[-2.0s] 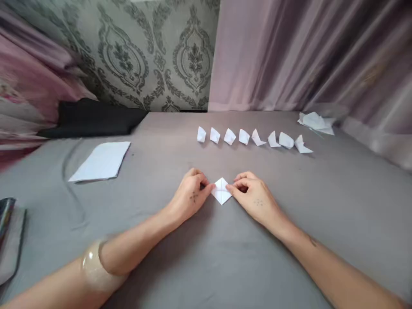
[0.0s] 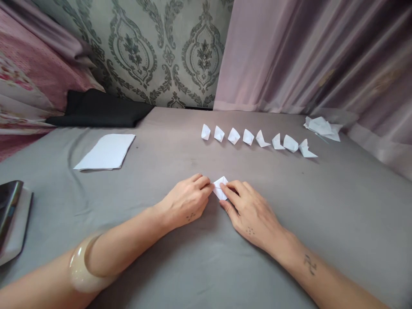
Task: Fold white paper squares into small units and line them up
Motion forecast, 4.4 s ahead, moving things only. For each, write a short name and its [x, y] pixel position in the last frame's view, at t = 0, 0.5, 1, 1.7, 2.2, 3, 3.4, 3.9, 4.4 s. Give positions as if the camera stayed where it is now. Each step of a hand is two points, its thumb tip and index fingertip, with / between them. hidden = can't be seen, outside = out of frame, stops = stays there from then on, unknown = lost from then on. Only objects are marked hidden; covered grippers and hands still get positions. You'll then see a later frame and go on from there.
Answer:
white origami paper boat: [221, 188] [220, 189] [221, 190] [224, 177] [223, 184] [219, 187] stops
left hand: [208, 194]/[212, 193] [207, 190]/[210, 196] [204, 184]/[205, 194] [225, 183]/[223, 178] [217, 186]/[218, 187] [212, 192]/[210, 197] [210, 187]/[208, 192] stops
right hand: [225, 202]/[219, 187] [222, 187]/[225, 198] [225, 186]/[221, 180] [230, 184]/[228, 182] [234, 187]/[226, 186] [228, 193]/[226, 196] [228, 187]/[227, 193] [227, 188]/[229, 196] [227, 187]/[231, 197]

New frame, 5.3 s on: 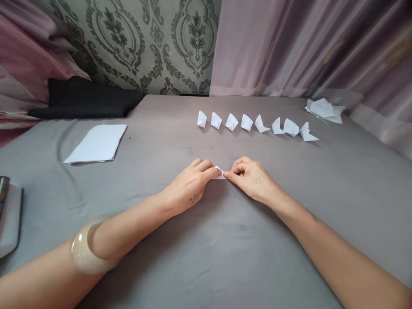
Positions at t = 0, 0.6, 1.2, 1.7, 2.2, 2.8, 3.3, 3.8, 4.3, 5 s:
white origami paper boat: [219, 173] [219, 172] [216, 173] [217, 172] [213, 174] [212, 173] [214, 178] [220, 192] [222, 177] [218, 187]
left hand: [206, 177]/[221, 177] [208, 181]/[220, 183] [198, 188]/[201, 190] [199, 186]/[209, 179] [197, 190]/[202, 188] [194, 171]/[205, 179] [202, 168]/[208, 164] [220, 191]/[221, 190] [216, 182]/[220, 169] [216, 183]/[221, 174]
right hand: [225, 173]/[232, 183] [230, 188]/[217, 181] [222, 194]/[216, 179] [221, 192]/[216, 181] [218, 175]/[218, 179] [217, 174]/[213, 163] [216, 179]/[216, 172] [227, 194]/[212, 184] [225, 193]/[221, 168] [217, 199]/[219, 183]

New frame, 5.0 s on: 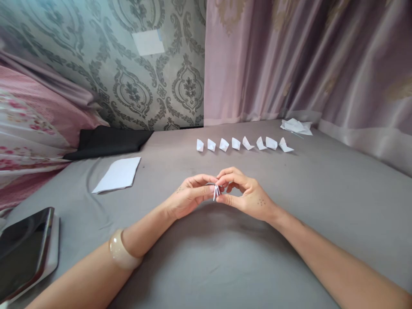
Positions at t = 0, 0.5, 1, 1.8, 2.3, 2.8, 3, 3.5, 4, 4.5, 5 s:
white origami paper boat: [217, 191] [219, 197] [223, 193] [220, 193] [219, 192] [218, 192] [213, 189] [210, 190] [214, 183] stops
left hand: [215, 189]/[218, 182] [217, 196]/[221, 190] [217, 195]/[218, 198] [220, 193]/[215, 195] [220, 187]/[219, 183] [219, 186]/[217, 187] [216, 185]/[214, 182] [213, 186]/[213, 186] [217, 186]/[218, 177] [215, 185]/[218, 182] [216, 188]/[218, 184]
right hand: [218, 200]/[217, 188] [222, 200]/[226, 195] [227, 194]/[227, 196] [222, 191]/[222, 195] [219, 191]/[226, 185] [218, 186]/[221, 183] [218, 188]/[217, 184] [216, 191]/[210, 192] [221, 182]/[217, 182] [221, 182]/[215, 181] [222, 184]/[216, 185]

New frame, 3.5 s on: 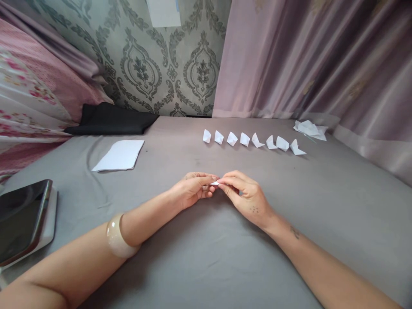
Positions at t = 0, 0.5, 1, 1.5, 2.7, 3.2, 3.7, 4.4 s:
white origami paper boat: [216, 184] [220, 177] [219, 176] [219, 179] [226, 180] stops
left hand: [218, 180]/[219, 180] [222, 181]/[225, 172] [221, 180]/[224, 177] [221, 182]/[224, 178] [213, 178]/[223, 182] [216, 182]/[219, 184] [219, 181]/[221, 184] [218, 184]/[213, 188]
right hand: [222, 186]/[216, 185] [228, 177]/[223, 176] [227, 177]/[221, 175] [228, 179]/[221, 179] [238, 181]/[226, 180] [231, 187]/[225, 181] [228, 188]/[222, 183] [226, 186]/[221, 186]

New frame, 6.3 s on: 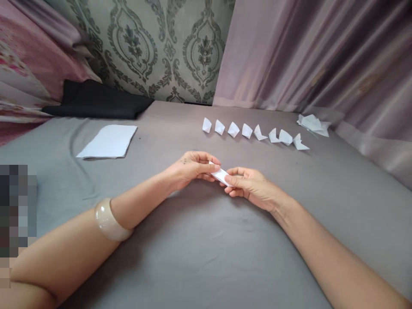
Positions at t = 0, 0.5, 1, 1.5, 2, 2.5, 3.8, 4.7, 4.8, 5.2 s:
white origami paper boat: [221, 175] [224, 165] [222, 169] [222, 167] [221, 167] [221, 162] [209, 165] [226, 170] [225, 170] [223, 176]
left hand: [221, 169]/[219, 165] [228, 166]/[223, 173] [225, 169]/[215, 177] [224, 166]/[215, 175] [221, 164]/[213, 172] [227, 166]/[216, 180] [203, 140]/[200, 152] [224, 161]/[224, 167] [223, 162]/[225, 168] [224, 171]/[225, 165]
right hand: [224, 178]/[223, 177] [226, 173]/[222, 178] [224, 176]/[221, 183] [226, 174]/[218, 184] [222, 178]/[219, 187] [222, 175]/[216, 184] [229, 179]/[220, 172] [225, 169]/[218, 176] [226, 169]/[220, 179] [222, 176]/[219, 186]

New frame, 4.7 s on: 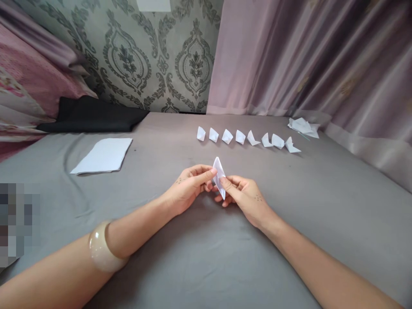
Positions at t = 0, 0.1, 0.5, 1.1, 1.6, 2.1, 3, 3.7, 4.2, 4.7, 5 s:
white origami paper boat: [220, 178] [219, 178] [218, 184] [217, 189] [221, 193] [222, 193] [214, 176] [218, 178] [217, 179] [218, 180] [219, 182]
left hand: [217, 170]/[218, 175] [217, 171]/[219, 176] [218, 179]/[219, 173] [219, 178]/[218, 183] [217, 183]/[219, 193] [219, 181]/[219, 189] [202, 174]/[209, 169] [206, 181]/[214, 177] [203, 182]/[214, 181] [205, 184]/[215, 184] [207, 183]/[215, 181]
right hand: [219, 178]/[213, 184] [220, 177]/[214, 187] [217, 184]/[215, 194] [215, 185]/[216, 192] [219, 181]/[221, 187] [218, 182]/[219, 182] [221, 183]/[218, 177] [228, 179]/[224, 175] [225, 185]/[220, 175] [226, 183]/[221, 174] [227, 182]/[221, 184]

